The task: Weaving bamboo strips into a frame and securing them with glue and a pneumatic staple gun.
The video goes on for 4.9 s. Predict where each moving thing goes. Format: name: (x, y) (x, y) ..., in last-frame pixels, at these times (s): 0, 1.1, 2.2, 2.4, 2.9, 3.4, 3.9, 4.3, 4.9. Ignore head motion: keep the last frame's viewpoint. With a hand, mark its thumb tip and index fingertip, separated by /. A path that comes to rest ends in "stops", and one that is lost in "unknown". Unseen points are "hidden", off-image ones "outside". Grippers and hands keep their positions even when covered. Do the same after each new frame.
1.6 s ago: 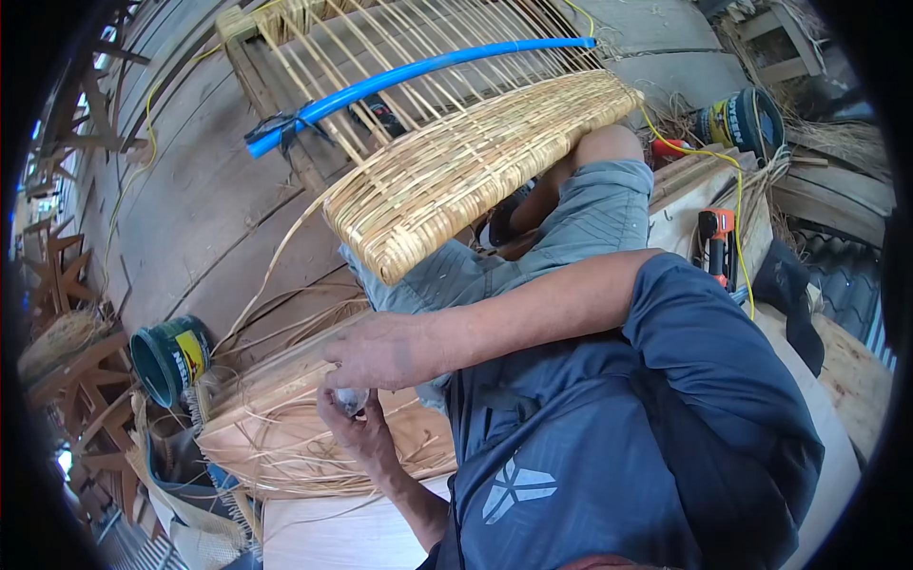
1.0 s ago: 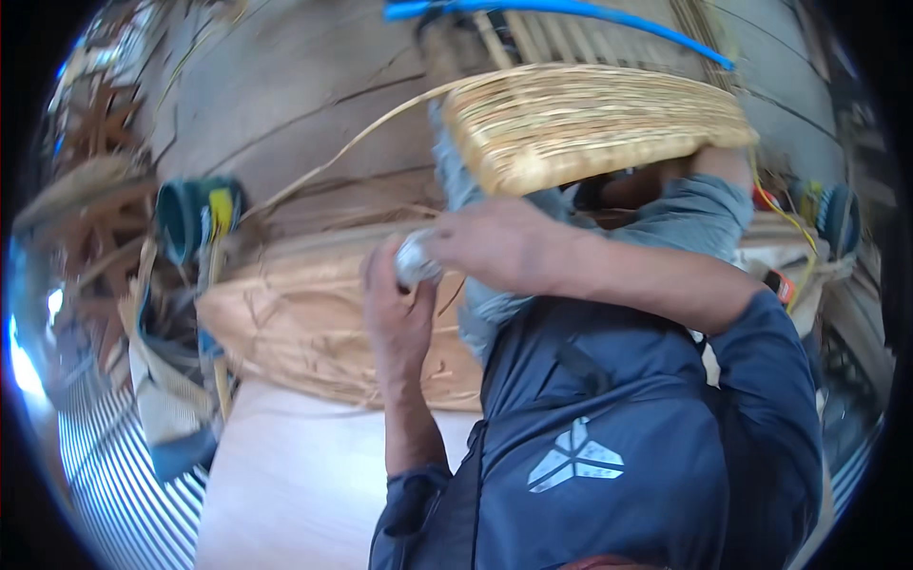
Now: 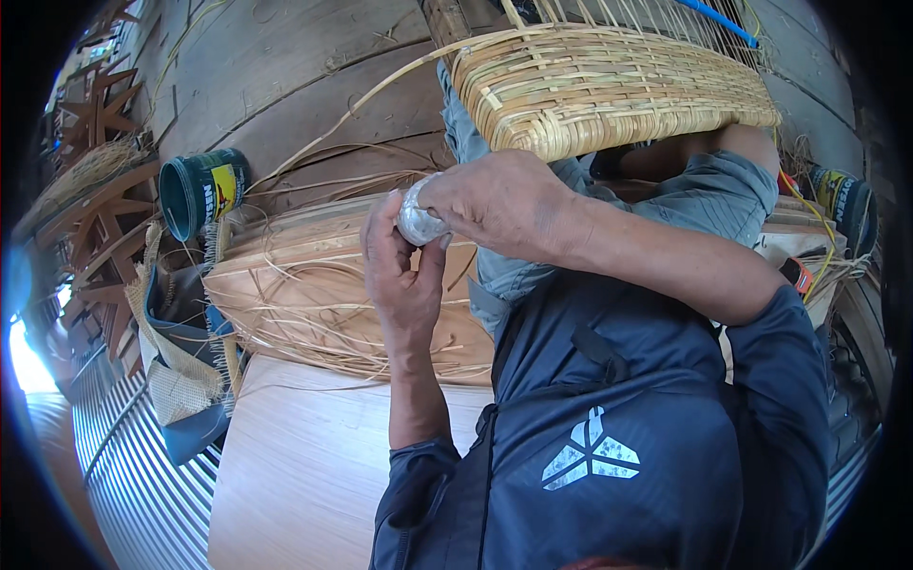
small clear plastic glue cup: (421, 214) (423, 267) stops
thin glue applicator stick: (425, 204) (525, 76) (489, 39) (487, 42) (492, 39) (399, 98) (417, 286) stops
orange pneumatic staple gun: (796, 276) (796, 276) (796, 276) (796, 276) (796, 276) (796, 276) (796, 276) (796, 276) (773, 293)
left hand: (440, 237)/(396, 197) (393, 285)/(379, 275) (426, 55)/(426, 41) (426, 55)/(426, 41) (426, 57)/(426, 46) (425, 99)/(415, 81) (411, 282)/(413, 291) (392, 275)/(387, 287) (385, 121)/(405, 113)
right hand: (445, 214)/(443, 206) (566, 80)/(546, 75) (520, 34)/(510, 28) (515, 37)/(504, 31) (528, 34)/(512, 26) (484, 90)/(475, 64) (544, 149)/(526, 101) (807, 182)/(805, 172) (768, 290)/(784, 291)

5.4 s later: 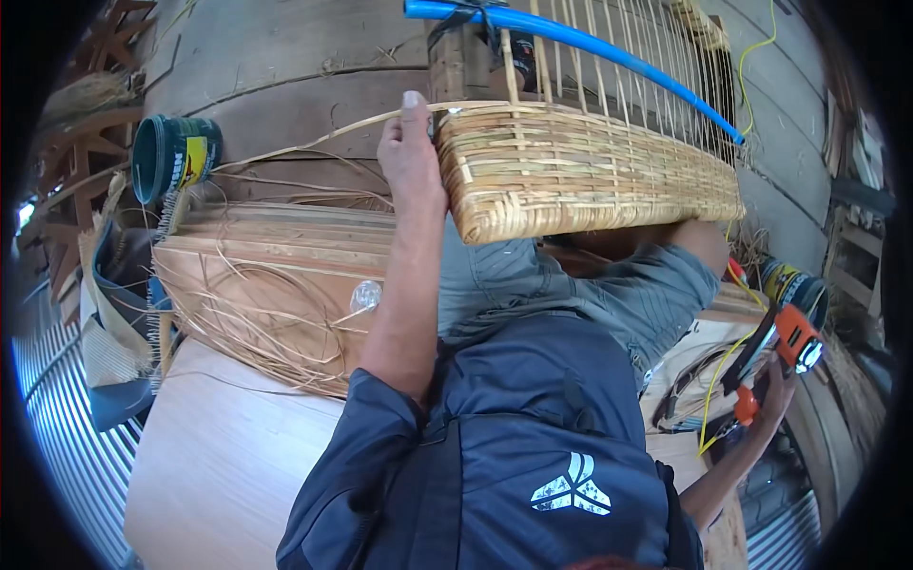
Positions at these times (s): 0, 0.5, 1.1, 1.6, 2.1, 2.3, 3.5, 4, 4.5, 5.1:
woven bamboo frame with blue pipe: (592, 121) (540, 116) (540, 116) (540, 116) (540, 116) (540, 116) (596, 131) (595, 132) (608, 141) (605, 125)
orange pneumatic staple gun: (778, 356) (677, 103) (596, 90) (608, 102) (603, 108) (596, 102) (673, 406) (664, 396) (662, 408) (670, 393)
long bamboo weaving strip: (335, 134) (349, 130) (353, 131) (352, 130) (357, 128) (357, 126) (401, 117) stops
left hand: (404, 96)/(426, 113) (423, 106)/(441, 114) (428, 107)/(445, 114) (429, 107)/(446, 113) (428, 105)/(446, 109) (425, 104)/(445, 106) (428, 146)/(427, 130) (439, 202)/(422, 170) (514, 218)/(468, 161) (468, 197)/(445, 154)
right hand: (770, 354)/(770, 355) (685, 158)/(690, 139) (606, 155)/(604, 94) (633, 172)/(631, 113) (636, 184)/(625, 114) (628, 180)/(614, 106) (666, 400)/(688, 401) (648, 391)/(678, 404) (643, 406)/(671, 416) (645, 378)/(641, 379)

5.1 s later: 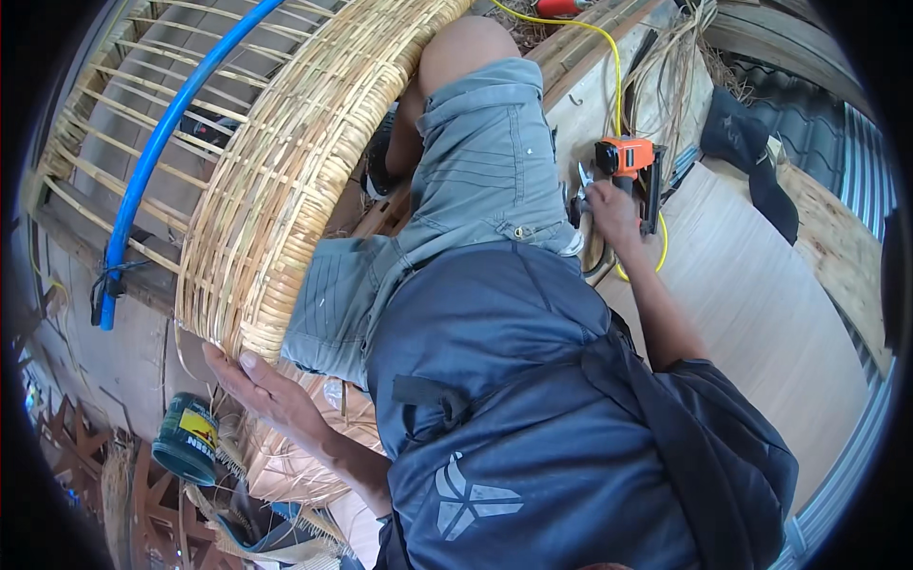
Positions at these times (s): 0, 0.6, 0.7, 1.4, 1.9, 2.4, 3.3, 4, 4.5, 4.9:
woven bamboo frame with blue pipe: (250, 135) (276, 134) (276, 134) (276, 134) (276, 134) (276, 134) (276, 134) (251, 166) (240, 188) (239, 194)
orange pneumatic staple gun: (629, 171) (645, 167) (626, 192) (626, 192) (634, 166) (638, 147) stops
small knife with dark handle: hidden hidden hidden hidden hidden hidden hidden (481, 193) (246, 308) (228, 311)
left hand: (239, 361)/(212, 344) (260, 411)/(257, 394) (295, 428)/(307, 420) (259, 426)/(262, 400) (219, 399)/(225, 367) (279, 378)/(236, 389) (272, 396)/(254, 393) (283, 351)/(237, 358) (266, 350)/(240, 347) (292, 331)/(236, 341)
right hand: (588, 189)/(589, 191) (602, 169)/(602, 164) (605, 100)/(604, 113) (669, 137)/(670, 133) (615, 190)/(632, 183) (630, 197)/(632, 190) (604, 176)/(604, 180) (460, 214)/(422, 181) (269, 304)/(239, 289) (237, 291)/(215, 298)

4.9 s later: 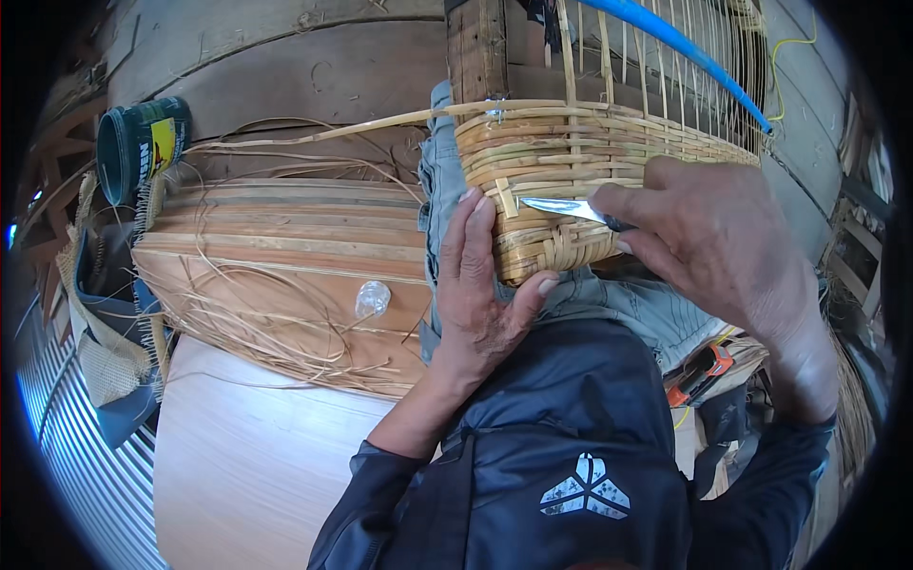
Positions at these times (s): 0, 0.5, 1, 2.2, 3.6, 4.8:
woven bamboo frame with blue pipe: (606, 125) (597, 128) (598, 126) (594, 130) (589, 130) (658, 134)
small knife with dark handle: (588, 212) (583, 221) (580, 221) (580, 217) (565, 213) (635, 178)
short bamboo offcut: (506, 198) (506, 198) (506, 198) (506, 198) (506, 198) (382, 150)
left hand: (551, 276)/(484, 200) (552, 279)/(488, 202) (549, 274)/(486, 199) (467, 213)/(453, 226) (491, 176)/(506, 222) (366, 156)/(379, 162)
right hand: (644, 239)/(616, 200) (627, 259)/(605, 211) (588, 268)/(591, 212) (633, 252)/(609, 207) (593, 257)/(579, 214) (630, 215)/(609, 216)

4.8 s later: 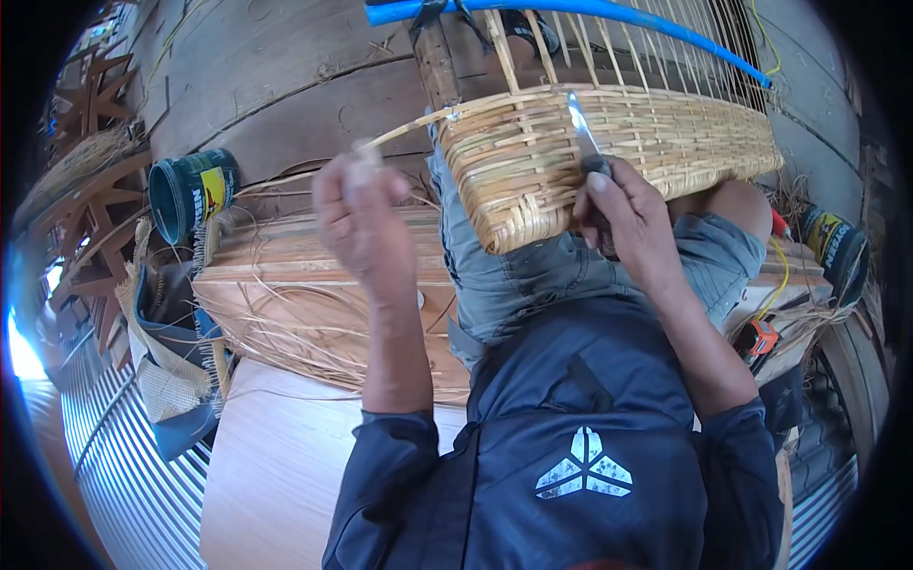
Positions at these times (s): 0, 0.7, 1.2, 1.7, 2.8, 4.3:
woven bamboo frame with blue pipe: (599, 103) (581, 101) (615, 110) (639, 87) (729, 108) hidden
small knife with dark handle: (589, 147) (584, 88) (760, 233) (711, 365) hidden hidden
left hand: (357, 168)/(368, 171) (534, 244)/(457, 180) (551, 237)/(511, 163) (495, 205)/(468, 185) (740, 78)/(551, 2) unknown
right hand: (590, 180)/(578, 187) (545, 103)/(542, 97) (736, 240)/(735, 249) (694, 366)/(710, 366) (679, 182)/(717, 153) (755, 132)/(756, 116)

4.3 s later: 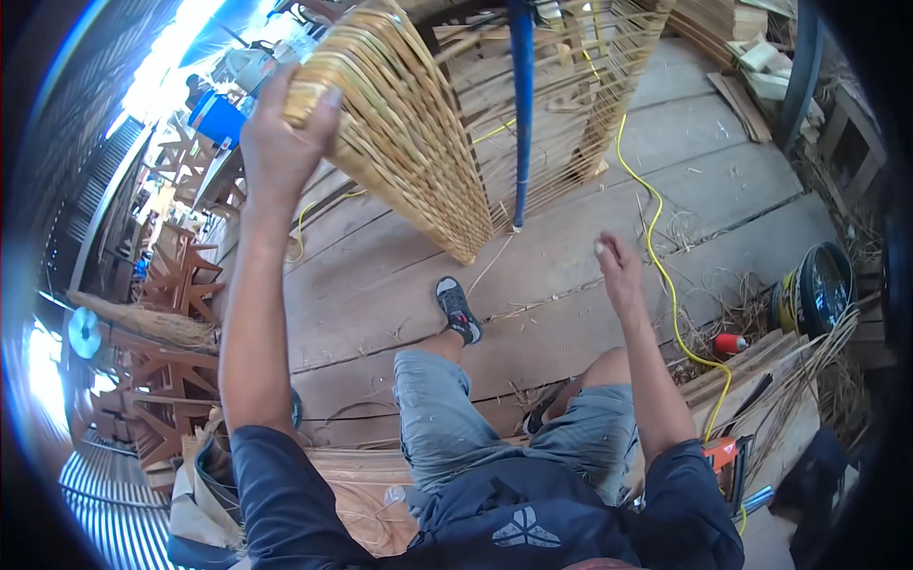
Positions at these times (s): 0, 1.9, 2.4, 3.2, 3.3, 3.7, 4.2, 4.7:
woven bamboo frame with blue pipe: (464, 121) (525, 326) (482, 356) (563, 328) (563, 328) (563, 328) (519, 313) (426, 319)
long bamboo weaving strip: (489, 265) (489, 265) (616, 293) (561, 293) (557, 281) (636, 312) (498, 282) (501, 294)
small dark cutters: hidden hidden hidden hidden hidden hidden (686, 473) (665, 489)
left hand: (333, 92)/(295, 69) (412, 330)/(436, 324) (384, 386)/(400, 385) (621, 312)/(619, 322) (625, 315)/(621, 326) (664, 329)/(641, 329) (580, 339)/(550, 327) (485, 390)/(479, 346)
right hand: (599, 247)/(602, 235) (704, 337)/(691, 339) (653, 311)/(640, 320) (646, 358)/(648, 347) (619, 371)/(626, 360) (658, 341)/(671, 335) (760, 414)/(754, 416) (647, 518)/(656, 514)

